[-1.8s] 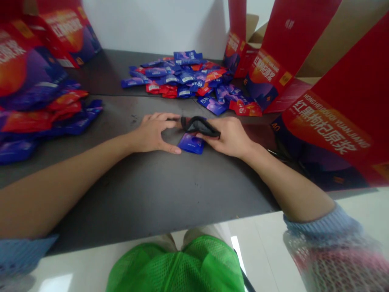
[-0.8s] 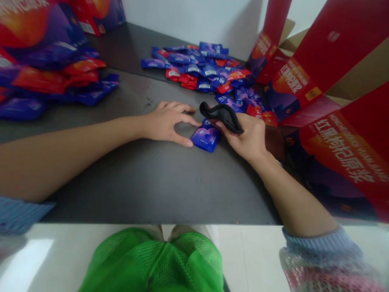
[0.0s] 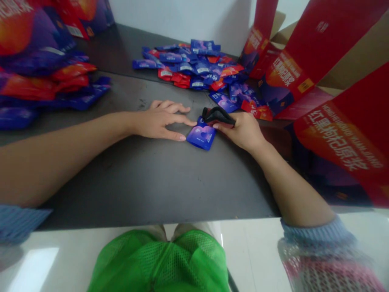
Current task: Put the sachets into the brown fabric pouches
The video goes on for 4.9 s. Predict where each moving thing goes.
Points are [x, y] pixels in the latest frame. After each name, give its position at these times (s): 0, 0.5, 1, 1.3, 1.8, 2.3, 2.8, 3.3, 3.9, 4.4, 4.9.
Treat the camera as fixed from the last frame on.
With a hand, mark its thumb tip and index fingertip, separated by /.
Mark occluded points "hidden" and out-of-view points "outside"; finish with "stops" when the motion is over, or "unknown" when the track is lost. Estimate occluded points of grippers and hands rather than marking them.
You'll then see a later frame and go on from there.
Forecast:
brown fabric pouch with black trim: [221, 117] [227, 112] [217, 120] [228, 113] [212, 129] [220, 116] [203, 139] [217, 126] [206, 132] [225, 115] [238, 115]
right hand: [215, 126]/[214, 123] [217, 120]/[217, 120] [211, 129]/[210, 125] [220, 118]/[221, 118] [201, 141]/[200, 137] [216, 124]/[216, 121] [208, 138]/[202, 136] [211, 133]/[210, 131] [201, 144]/[201, 142] [217, 126]/[217, 122] [224, 120]/[224, 113]

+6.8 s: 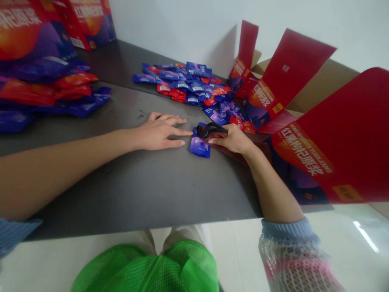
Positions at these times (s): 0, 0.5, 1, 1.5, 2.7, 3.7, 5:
brown fabric pouch with black trim: [218, 131] [221, 141] [202, 146] [221, 144] [214, 128] [212, 130] [221, 121]
blue sachet: [200, 143] [200, 143] [200, 143] [200, 143] [206, 140] [200, 157] [200, 157]
left hand: [184, 141]/[190, 134] [183, 141]/[191, 132] [182, 141]/[189, 134] [182, 141]/[190, 134] [185, 145]/[203, 139] [176, 152]/[185, 139] unknown
right hand: [208, 141]/[211, 139] [214, 154]/[208, 143] [194, 155]/[198, 150] [204, 131]/[203, 128] [217, 132]/[208, 123] [210, 134]/[200, 124] [217, 121]/[209, 119]

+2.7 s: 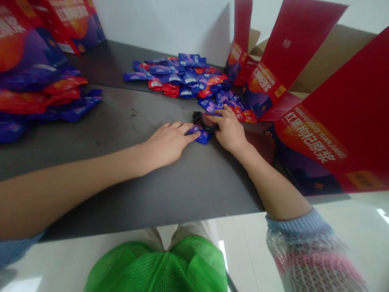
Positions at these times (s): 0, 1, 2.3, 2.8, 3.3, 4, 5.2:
brown fabric pouch with black trim: [211, 122] [209, 124] [216, 113] [228, 131] [216, 131] [214, 133] [222, 121]
blue sachet: [200, 134] [192, 152] stops
left hand: [181, 141]/[200, 134] [172, 149]/[181, 135] unknown
right hand: [215, 125]/[205, 116] [207, 128]/[196, 119] [211, 113]/[204, 111] [202, 143]/[184, 142] [204, 131]/[189, 130] [208, 143]/[186, 138] [231, 123]/[221, 117]

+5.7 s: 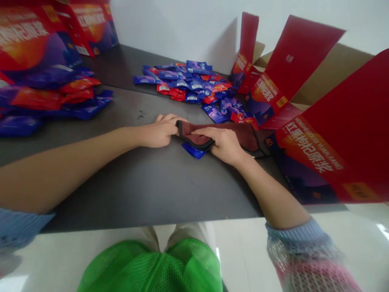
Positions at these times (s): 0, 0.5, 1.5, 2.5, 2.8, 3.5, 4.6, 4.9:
brown fabric pouch with black trim: [216, 133] [217, 136] hidden [232, 112] [236, 109] [226, 141] [220, 138] [228, 133]
blue sachet: [194, 150] [194, 150] [194, 150] [194, 150] [208, 130] [182, 147] [185, 141] [188, 142]
left hand: [167, 137]/[187, 139] [167, 134]/[183, 132] [174, 141]/[191, 140] [195, 161]/[201, 132] [186, 137]/[187, 132] [179, 139]/[187, 139] [182, 144]/[189, 135] [183, 142]/[192, 138]
right hand: [212, 143]/[193, 134] [204, 154]/[180, 142] unknown

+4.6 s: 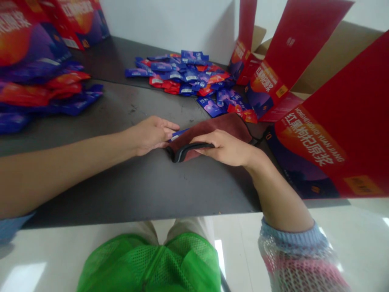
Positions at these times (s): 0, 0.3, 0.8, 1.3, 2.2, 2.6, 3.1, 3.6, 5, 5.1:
brown fabric pouch with black trim: [213, 130] [222, 125] [218, 112] [212, 130] [226, 125] [207, 131] [216, 130] [206, 122] [208, 132] [216, 128]
blue sachet: [178, 135] [181, 136] [184, 135] [177, 149] [182, 139] [182, 138] [182, 137] [186, 138] [178, 139] [178, 139]
right hand: [195, 149]/[185, 153] [204, 132]/[194, 130] [217, 114]/[210, 107] [188, 150]/[170, 134] [210, 139]/[192, 115] [186, 157]/[169, 152] [205, 132]/[199, 134] [210, 132]/[195, 112] [204, 146]/[175, 147] [211, 141]/[188, 139]

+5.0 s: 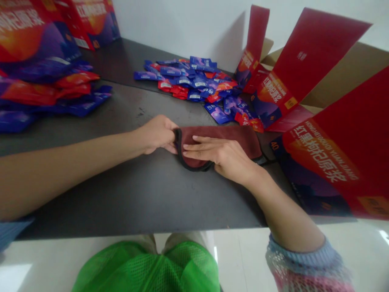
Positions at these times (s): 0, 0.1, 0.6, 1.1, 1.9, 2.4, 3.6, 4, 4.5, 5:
brown fabric pouch with black trim: [218, 141] [226, 137] [226, 130] [222, 139] [235, 133] [218, 141] [230, 137] [222, 137] [235, 134] [217, 140]
blue sachet: [185, 146] [184, 146] [193, 144] [178, 149] [191, 145] [180, 155] [189, 146] [183, 154] hidden hidden
left hand: [182, 144]/[192, 137] [185, 141]/[191, 138] [183, 141]/[187, 139] [180, 139]/[186, 139] [185, 144]/[186, 138] [181, 145]/[189, 139] [185, 144]/[188, 138] [184, 143]/[186, 141] unknown
right hand: [212, 155]/[183, 155] [220, 150]/[196, 147] [235, 137]/[213, 119] [216, 153]/[188, 146] [224, 144]/[199, 135] [191, 161]/[175, 144] [206, 139]/[193, 117] [195, 154]/[182, 130] [202, 143]/[194, 113] [203, 163]/[171, 147]

